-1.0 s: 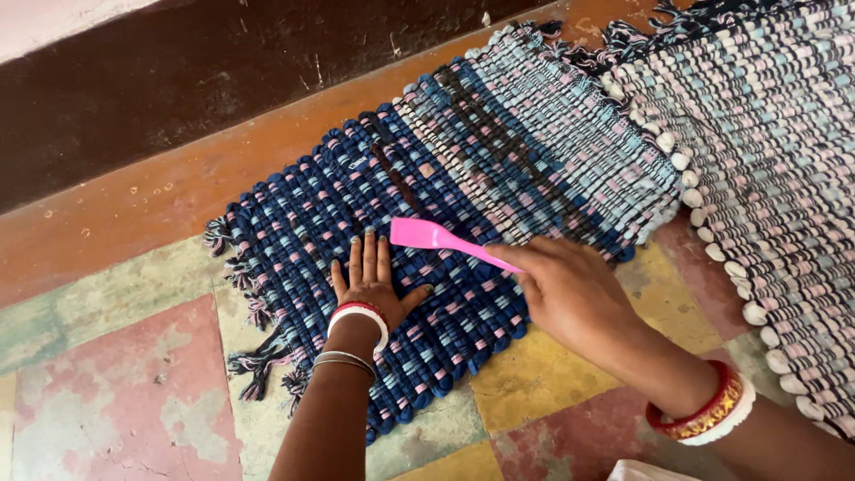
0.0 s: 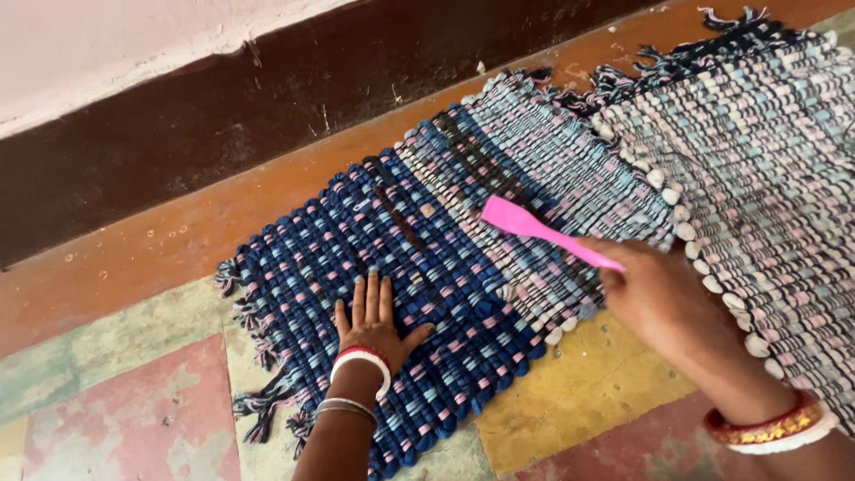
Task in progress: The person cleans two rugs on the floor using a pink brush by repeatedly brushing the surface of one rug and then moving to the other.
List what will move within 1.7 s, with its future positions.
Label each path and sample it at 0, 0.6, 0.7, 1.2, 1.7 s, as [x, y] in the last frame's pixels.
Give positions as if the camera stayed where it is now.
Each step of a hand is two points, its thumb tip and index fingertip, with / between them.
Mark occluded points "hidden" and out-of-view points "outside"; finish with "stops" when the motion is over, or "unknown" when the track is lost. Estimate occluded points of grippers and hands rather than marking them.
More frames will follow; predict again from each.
pink plastic brush: [545, 232] [454, 282] [489, 265] [453, 281] [544, 232]
right hand: [605, 276]/[584, 247] [512, 311]/[487, 279] [544, 300]/[527, 274] [522, 308]/[494, 275] [602, 276]/[583, 238]

